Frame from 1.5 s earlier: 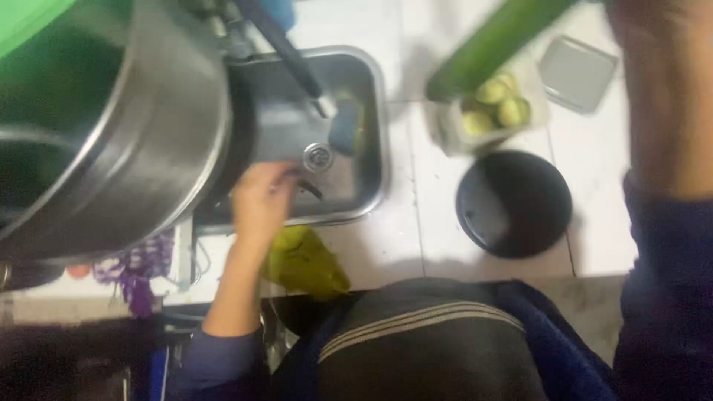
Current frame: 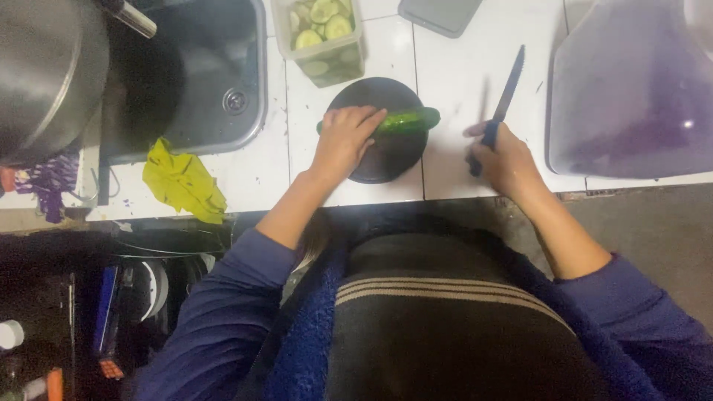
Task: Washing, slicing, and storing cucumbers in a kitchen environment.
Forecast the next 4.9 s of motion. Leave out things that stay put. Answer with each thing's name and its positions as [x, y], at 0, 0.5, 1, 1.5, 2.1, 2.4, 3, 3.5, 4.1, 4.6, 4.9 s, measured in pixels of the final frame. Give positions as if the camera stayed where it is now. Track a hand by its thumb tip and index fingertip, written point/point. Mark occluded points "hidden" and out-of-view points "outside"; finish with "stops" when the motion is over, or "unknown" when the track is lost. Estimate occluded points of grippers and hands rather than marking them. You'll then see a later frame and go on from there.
green cucumber: [381, 121] [398, 121] [358, 111] [346, 120] [348, 120] [339, 115] [339, 115] [339, 115] [339, 122] stops
black-handled knife: [498, 114] [453, 101] [449, 130] [422, 130] [441, 150] [464, 125] [467, 133] [481, 125] [438, 148] [438, 146] [438, 154]
cucumber end piece: hidden hidden hidden hidden [411, 117] [410, 116] [180, 151] hidden hidden hidden hidden
left hand: [372, 142]/[384, 110] [343, 135]/[334, 107] [348, 131]/[371, 101] [380, 137]/[395, 119] [379, 138]/[396, 118] [408, 126]/[405, 104] [189, 160]/[183, 155] [181, 236]/[167, 224] [379, 144]/[394, 124] stops
right hand: [472, 143]/[469, 133] [461, 134]/[475, 120] [468, 157]/[460, 130] [454, 160]/[432, 134] [467, 177]/[454, 151] [475, 156]/[481, 127] [473, 159]/[483, 144] [480, 157]/[491, 145] [452, 165]/[451, 147] [458, 168]/[450, 150] [457, 181]/[452, 160]

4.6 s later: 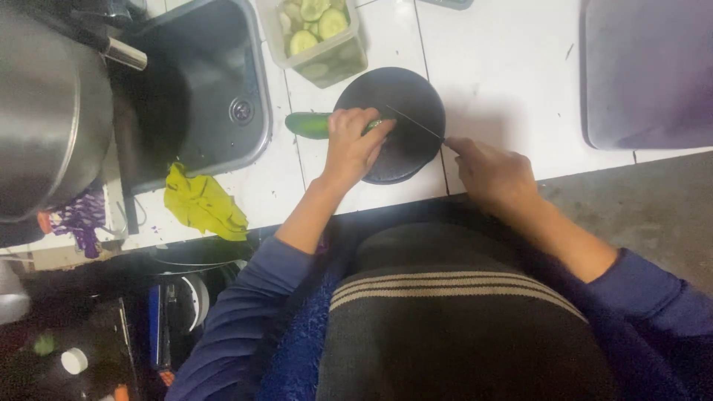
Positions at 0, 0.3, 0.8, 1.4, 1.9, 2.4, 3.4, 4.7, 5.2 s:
black-handled knife: [437, 136] [439, 144] [434, 138] [413, 127] [411, 128] [437, 140] [444, 144] [421, 138] [413, 135]
right hand: [462, 156]/[450, 139] [464, 169]/[456, 147] [458, 161]/[448, 142] [433, 154]/[425, 133] [432, 154]/[426, 135] [458, 162]/[450, 146] [464, 168]/[456, 151] [442, 161]/[436, 145] [434, 154]/[426, 143]

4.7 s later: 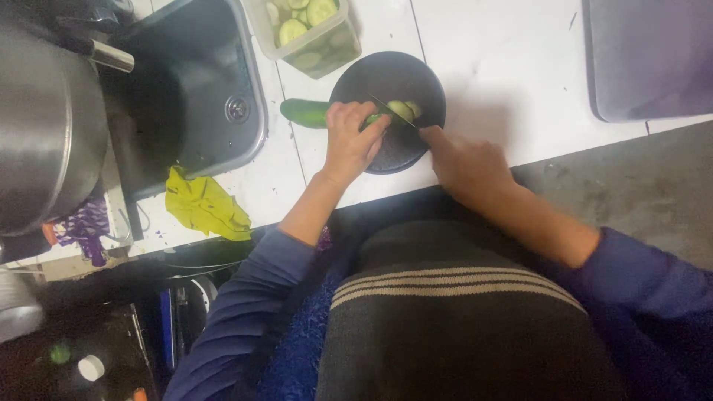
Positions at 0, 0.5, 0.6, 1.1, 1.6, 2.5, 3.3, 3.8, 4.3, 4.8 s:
black-handled knife: [414, 126] [407, 123] [398, 119] [435, 131] [411, 129] [428, 141] [434, 138] [410, 134] [428, 143] [428, 142]
right hand: [438, 148]/[430, 132] [430, 141]/[420, 130] [423, 140]/[413, 127] [457, 154]/[448, 139] [433, 148]/[423, 132] [445, 161]/[438, 141] [455, 167]/[451, 149] [430, 153]/[423, 139] [446, 165]/[440, 146] [445, 164]/[441, 143]

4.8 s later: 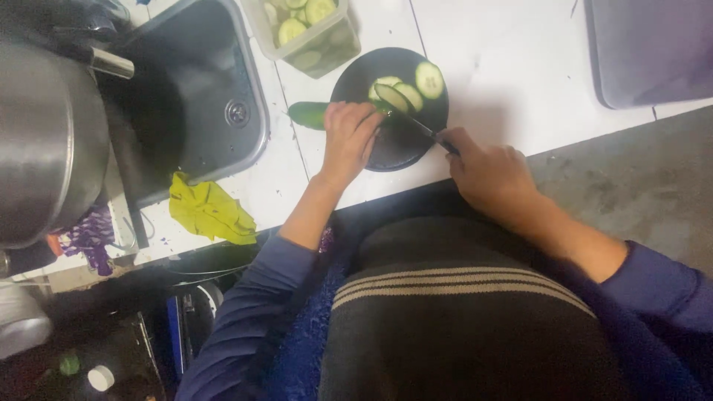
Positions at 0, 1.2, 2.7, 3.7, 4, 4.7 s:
black-handled knife: [432, 135] [421, 130] [413, 130] [427, 132] [421, 133] [434, 141]
right hand: [451, 156]/[446, 135] [438, 152]/[434, 130] [432, 151]/[425, 132] [453, 153]/[445, 132] [447, 155]/[439, 133] [467, 163]/[460, 138]

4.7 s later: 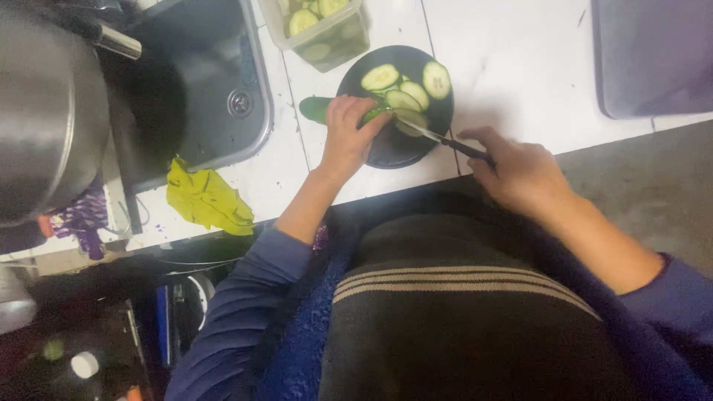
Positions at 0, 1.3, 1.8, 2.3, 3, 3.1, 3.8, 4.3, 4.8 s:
green cucumber: [340, 111] [234, 79] stops
left hand: [374, 130]/[387, 116] [288, 333]/[254, 316] outside outside outside outside outside outside outside
right hand: [471, 163]/[465, 137] [288, 325]/[249, 309] [133, 383]/[111, 382] outside outside/[4, 364] outside/[0, 368] outside outside outside

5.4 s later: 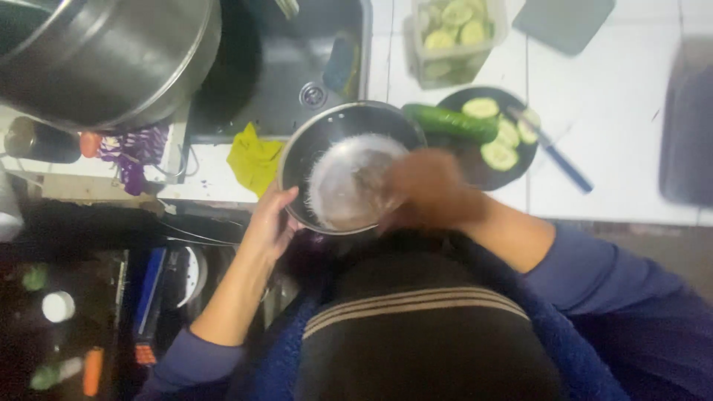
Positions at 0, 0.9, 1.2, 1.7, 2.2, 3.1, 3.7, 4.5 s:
clear plastic container: [455, 36] outside outside outside outside [552, 1] outside outside
black cooking pot: [352, 168] [374, 69] [416, 37] [417, 23] [421, 31] [421, 5] outside outside
left hand: [293, 188]/[300, 169] [337, 97]/[314, 82] [378, 54]/[363, 39] [377, 50]/[367, 36] [376, 62]/[361, 58] [373, 36]/[374, 43] [346, 78]/[352, 90] [344, 108]/[346, 110]
right hand: [383, 222]/[392, 189] outside outside outside outside [581, 15]/[589, 10] outside outside

